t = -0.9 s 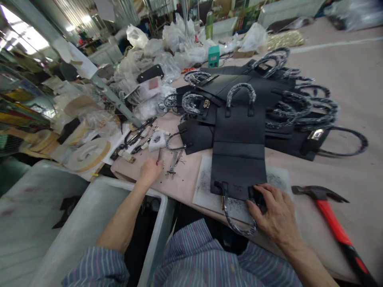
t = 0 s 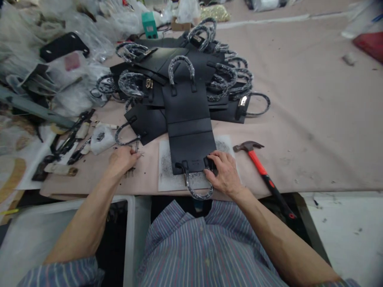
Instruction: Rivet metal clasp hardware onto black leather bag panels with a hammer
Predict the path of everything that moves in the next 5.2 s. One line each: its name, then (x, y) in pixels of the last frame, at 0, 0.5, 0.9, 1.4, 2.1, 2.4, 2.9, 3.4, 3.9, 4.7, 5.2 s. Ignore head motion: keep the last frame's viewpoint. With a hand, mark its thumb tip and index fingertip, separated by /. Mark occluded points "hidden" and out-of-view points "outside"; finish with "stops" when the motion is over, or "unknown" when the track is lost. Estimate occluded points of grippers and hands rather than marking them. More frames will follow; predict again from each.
red and black claw hammer: (261, 169) (261, 169) (261, 169) (261, 169) (261, 169) (261, 169) (260, 173) (231, 171) (240, 166) (238, 168) (257, 165)
thin steel rod punch: (136, 147) (160, 148) (186, 149) (188, 155) (189, 155) (192, 155) stops
right hand: (205, 170)/(206, 158) (207, 170)/(207, 158) (206, 169)/(207, 158) (207, 169)/(207, 157) (207, 169)/(208, 157) (240, 162)/(243, 153) (254, 175)/(256, 176) (240, 175)/(244, 182) (241, 174)/(248, 183) (238, 177)/(244, 185) (223, 166)/(224, 153)

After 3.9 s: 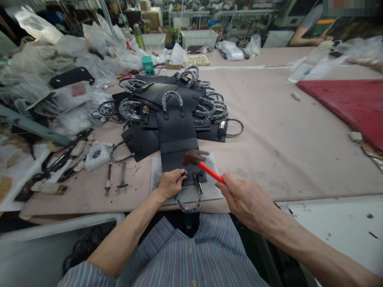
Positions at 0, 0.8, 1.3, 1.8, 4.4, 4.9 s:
red and black claw hammer: (220, 179) (221, 181) (239, 180) stops
thin steel rod punch: (184, 172) (184, 172) (183, 172) (144, 159) (146, 172) (146, 172)
left hand: (184, 177)/(186, 177) (183, 177)/(186, 177) (187, 176)/(188, 176) (149, 162)/(146, 166) unknown
right hand: (218, 184)/(224, 192) (218, 188)/(224, 195) (208, 180)/(209, 168) (195, 184)/(195, 171) outside (57, 274)/(52, 250)

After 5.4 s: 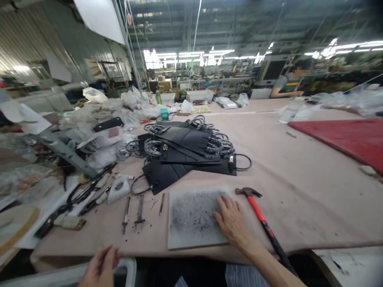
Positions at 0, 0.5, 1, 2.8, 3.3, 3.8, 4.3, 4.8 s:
black leather bag panel with handles: hidden hidden hidden (198, 199) (199, 197) (187, 145) (200, 171) (199, 174)
left hand: (122, 237)/(124, 234) (196, 155)/(193, 145) (195, 140)/(195, 138) (180, 202)/(178, 194) (180, 166)/(176, 168) (159, 174)/(162, 166) (218, 229)/(219, 230) (199, 222)/(196, 207)
right hand: (216, 211)/(215, 198) (217, 215)/(216, 199) (217, 217)/(216, 200) (227, 251)/(226, 257) (229, 247)/(231, 261) (252, 118)/(255, 116) (215, 197)/(217, 185) (214, 205)/(211, 190)

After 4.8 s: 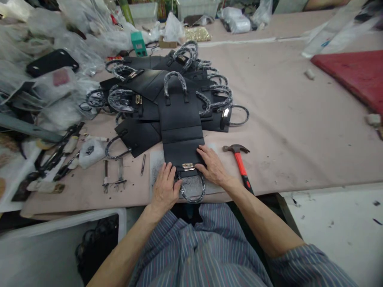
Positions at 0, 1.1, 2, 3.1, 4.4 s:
white-wrapped metal pronged punch: (120, 172) (120, 172) (118, 170) (153, 164) (158, 164)
left hand: (179, 180)/(177, 167) (132, 172)/(134, 169) (126, 172)/(121, 176) (165, 169)/(165, 166) (168, 169)/(167, 167)
right hand: (196, 164)/(195, 149) (190, 172)/(191, 168) (190, 170)/(191, 166) (191, 171)/(188, 162) (191, 170)/(190, 162)

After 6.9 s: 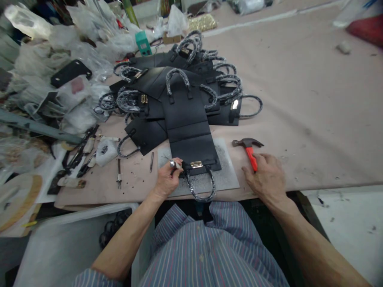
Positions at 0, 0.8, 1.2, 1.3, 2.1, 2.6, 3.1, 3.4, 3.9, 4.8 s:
red and black claw hammer: (254, 165) (234, 165) (277, 153) (213, 176) (263, 158) (262, 164) stops
white-wrapped metal pronged punch: (176, 166) (176, 163) (178, 164) (180, 164) (177, 165) (157, 157) (139, 159) (142, 159) (141, 158) (138, 156)
left hand: (180, 168)/(181, 166) (179, 170)/(182, 167) (180, 170)/(183, 168) (180, 170)/(183, 169) (180, 169)/(182, 166) (160, 157)/(163, 159) (141, 166)/(137, 172) (149, 161)/(144, 163) (154, 164)/(151, 168) (149, 164)/(146, 164)
right hand: (244, 167)/(249, 156) (227, 177)/(234, 184) (222, 185)/(226, 196) (215, 186)/(225, 197) (256, 164)/(256, 164) (213, 165)/(210, 159) (211, 170)/(211, 161) (214, 172)/(212, 159) stops

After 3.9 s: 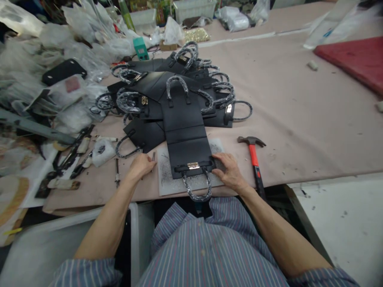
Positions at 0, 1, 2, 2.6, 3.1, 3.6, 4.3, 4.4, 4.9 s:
dark metal pronged punch: (117, 172) (117, 172) (120, 168) (125, 170) (124, 162) (132, 162) (145, 161) stops
white-wrapped metal pronged punch: (141, 157) (139, 155) (140, 163) (140, 163) (140, 163) (141, 160) (197, 157) stops
left hand: (154, 164)/(151, 167) (150, 163)/(147, 163) (125, 171)/(124, 171) (131, 172)/(127, 172) (131, 168)/(127, 170) (146, 163)/(141, 162) (208, 160)/(207, 158) stops

